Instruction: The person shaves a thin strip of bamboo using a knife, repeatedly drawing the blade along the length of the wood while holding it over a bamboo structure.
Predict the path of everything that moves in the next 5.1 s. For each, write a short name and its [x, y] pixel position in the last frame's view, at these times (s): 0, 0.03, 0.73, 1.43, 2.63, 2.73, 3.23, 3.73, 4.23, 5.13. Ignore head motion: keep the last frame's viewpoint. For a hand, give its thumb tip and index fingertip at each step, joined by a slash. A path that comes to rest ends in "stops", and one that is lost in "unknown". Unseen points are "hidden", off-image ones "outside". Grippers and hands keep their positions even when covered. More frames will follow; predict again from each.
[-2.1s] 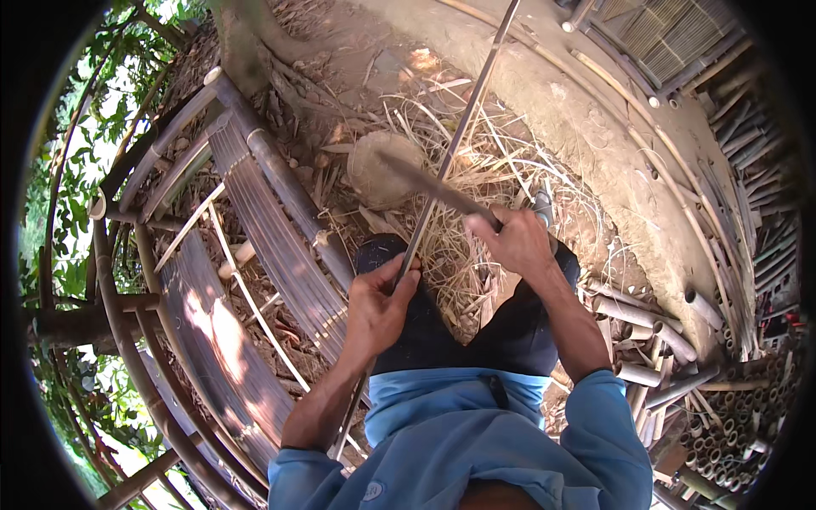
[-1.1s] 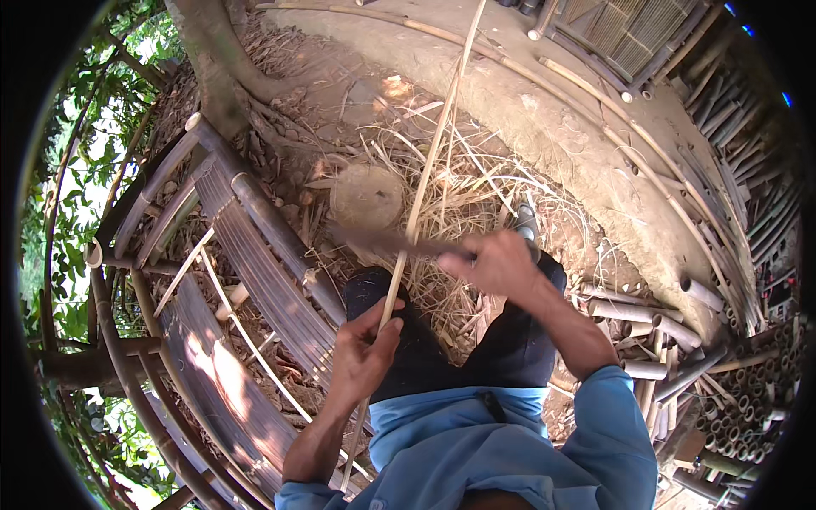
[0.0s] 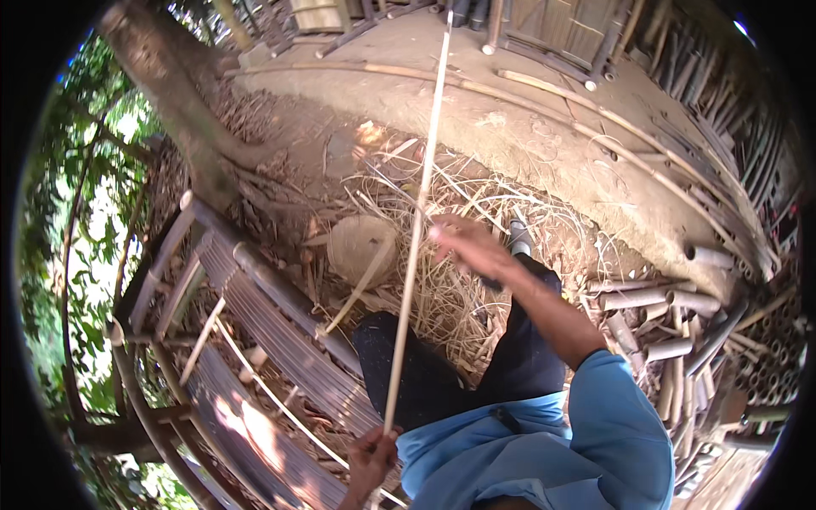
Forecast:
large knife with dark handle: [440, 236] [423, 211] [397, 276] [511, 132] [449, 199] [464, 184] [485, 201] [418, 279] [466, 187] [429, 225]
long thin bamboo strip: [411, 274] [420, 279] [405, 264] [457, 301] [423, 265] [417, 275] [417, 265] [418, 265] [431, 283] [415, 260]
left hand: [397, 430]/[404, 429] [398, 433]/[405, 430] [399, 330]/[411, 326] [396, 475]/[395, 466] [397, 380]/[398, 373] [393, 407]/[394, 399] [397, 369]/[395, 354] [414, 351]/[418, 337] [404, 414]/[404, 401] [407, 347]/[412, 337]
right hand: [437, 225]/[441, 221] [432, 235]/[435, 229] [427, 287]/[450, 280] [524, 148]/[540, 164] [468, 223]/[489, 238] [495, 201]/[510, 198] [497, 200]/[505, 218] [451, 281]/[477, 280] [484, 202]/[499, 225] [447, 260]/[472, 260]

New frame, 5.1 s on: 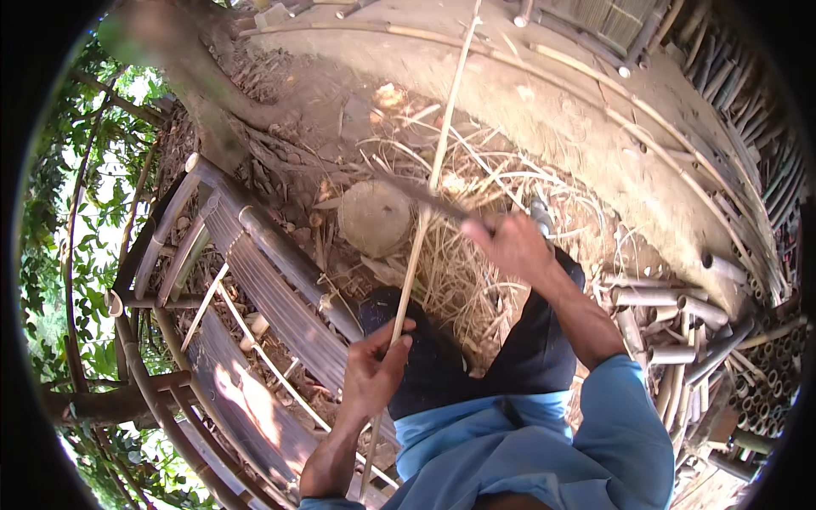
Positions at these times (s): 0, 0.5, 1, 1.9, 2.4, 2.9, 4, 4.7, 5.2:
large knife with dark handle: [436, 203] [534, 102] [394, 293] [519, 136] [428, 219] [394, 255] [366, 224] [392, 236] [392, 223]
long thin bamboo strip: [418, 242] [458, 279] [417, 242] [388, 307] [290, 325] [317, 276] [347, 269] [349, 266] [342, 267]
left hand: [405, 337]/[411, 326] [395, 440]/[397, 431] [408, 319]/[415, 308] [302, 417]/[316, 412] [200, 406]/[203, 357] [167, 420]/[202, 382] [252, 335]/[290, 321] [254, 299]/[284, 295] [252, 290]/[281, 288]
right hand: [453, 244]/[480, 243] [549, 132]/[559, 145] [432, 287]/[458, 276] [497, 151]/[487, 166] [392, 236]/[394, 251] [428, 272]/[425, 261] [401, 254]/[405, 243] [408, 251]/[411, 241] [410, 247]/[417, 238]

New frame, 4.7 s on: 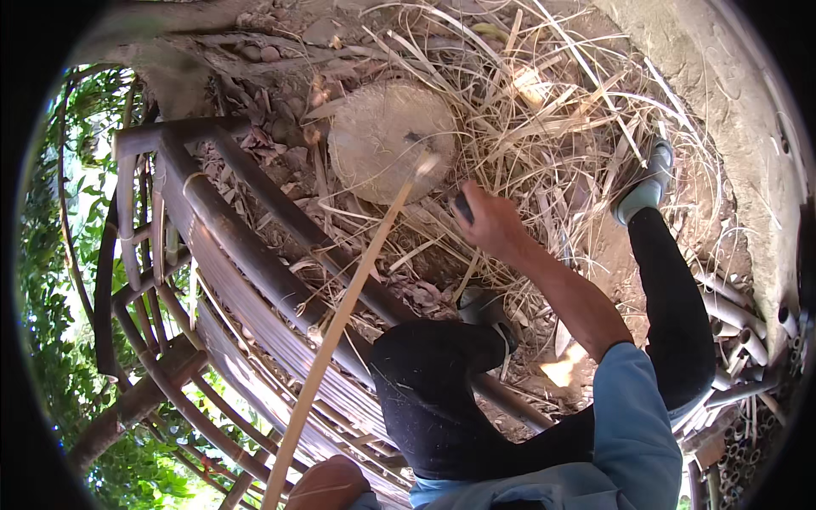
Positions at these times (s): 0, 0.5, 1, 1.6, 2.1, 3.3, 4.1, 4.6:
large knife with dark handle: [431, 178] [433, 148] [363, 234] [438, 157] [357, 214] [446, 145] [342, 254] [447, 146]
long thin bamboo strip: [338, 325] [326, 329] [311, 356] [324, 324] [319, 357] [328, 333] [307, 358] [315, 347]
right hand: [457, 206]/[464, 191] [461, 194]/[474, 177] [415, 268]/[432, 252] [461, 202]/[471, 184] [422, 262]/[440, 249] [478, 193]/[487, 180] [429, 269]/[437, 248] [476, 186]/[484, 177]

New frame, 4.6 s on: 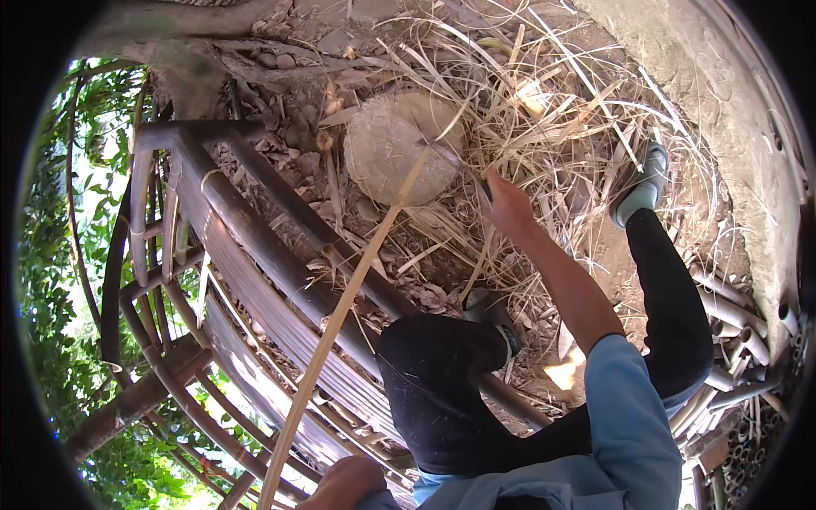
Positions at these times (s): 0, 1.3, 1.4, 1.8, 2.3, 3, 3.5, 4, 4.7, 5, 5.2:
large knife with dark handle: [453, 156] [451, 150] [458, 142] [393, 188] [213, 364] [258, 341] [251, 334] [247, 330] [279, 332] [283, 321] [289, 304]
long thin bamboo strip: [331, 329] [252, 413] [197, 451] hidden [264, 457] [346, 419] [339, 413] [336, 406] [331, 344] [295, 352] [295, 352]
right hand: [479, 193]/[486, 184] [486, 193]/[497, 180] [491, 193]/[503, 183] [446, 266]/[470, 258] [258, 409]/[269, 378] [302, 375]/[301, 358] [293, 366]/[291, 351] [288, 365]/[291, 344] [327, 350]/[297, 330] [331, 344]/[301, 321] [339, 337]/[315, 312]

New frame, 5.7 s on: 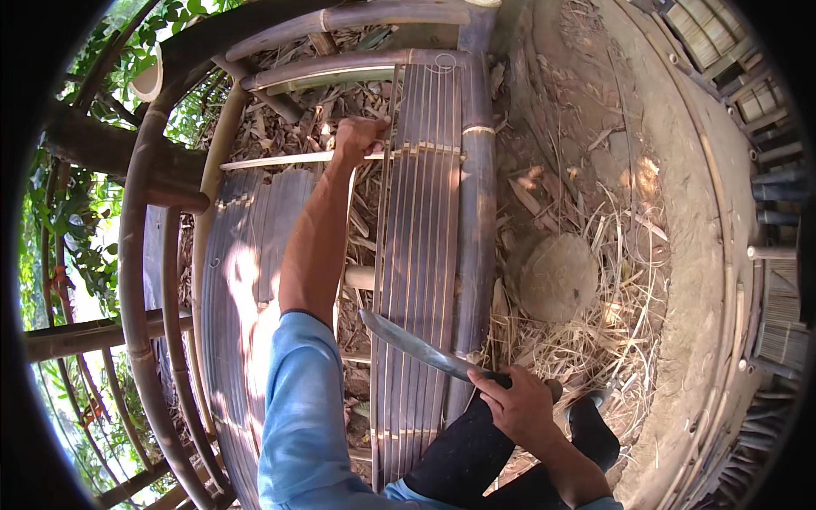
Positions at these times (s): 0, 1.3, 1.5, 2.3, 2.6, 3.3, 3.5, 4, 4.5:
large knife with dark handle: [440, 360] [520, 328] [532, 387] [580, 441] [586, 439] [662, 443] [667, 443] [608, 430] [561, 454]
long thin bamboo strip: [379, 280] [371, 383] hidden hidden hidden hidden hidden hidden hidden
long flat pale bamboo strip: [337, 312] [337, 312] [337, 312] [338, 328] [321, 323] [340, 293] [352, 293] [343, 262] [387, 283]
left hand: [389, 116]/[385, 128] [413, 327]/[407, 304] [490, 429]/[503, 411] [356, 426]/[339, 415] [326, 438]/[328, 429] [445, 492]/[434, 465] [342, 479]/[356, 465] [141, 448]/[182, 454] unknown
right hand: [489, 394]/[473, 374] [471, 410]/[497, 387] [469, 459]/[500, 427] [524, 482]/[542, 470] [536, 479]/[549, 467] [601, 441]/[614, 433] [613, 437]/[625, 432] [588, 435]/[614, 421] [536, 482]/[560, 463]

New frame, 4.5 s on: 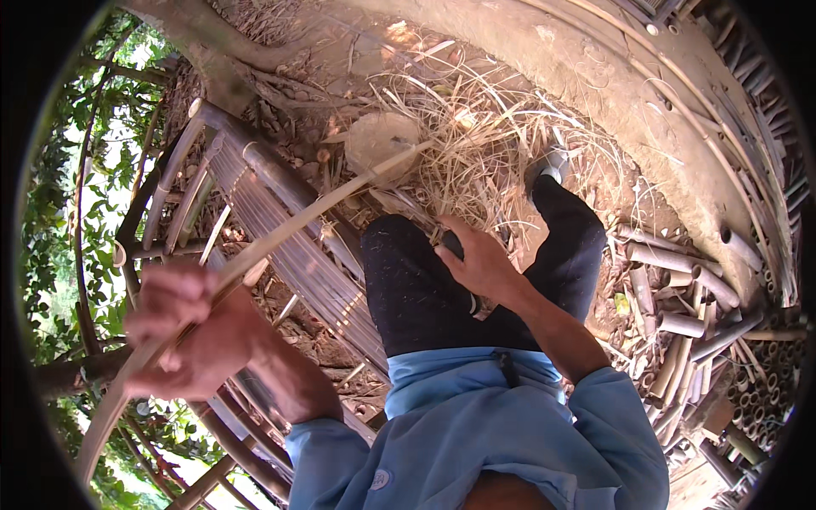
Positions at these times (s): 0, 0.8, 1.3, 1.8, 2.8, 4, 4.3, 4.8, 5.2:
large knife with dark handle: [418, 212] [299, 319] [351, 218] [393, 180] [412, 166] [352, 178] [345, 178] [385, 142] [402, 143]
long flat pale bamboo strip: [261, 249] [285, 316] [284, 320] [296, 294] [259, 231] [308, 245] [301, 232] [322, 218] [330, 209]
left hand: [128, 395]/[170, 329] [202, 507]/[252, 465] [244, 461]/[264, 417] [203, 450]/[245, 413] unknown
right hand: [441, 252]/[441, 219] [411, 347]/[425, 308] [417, 275]/[436, 257] [438, 221]/[448, 214] [448, 191]/[458, 183] [401, 203]/[412, 194] [390, 202]/[396, 189] [412, 164]/[421, 165] [426, 169]/[434, 169]

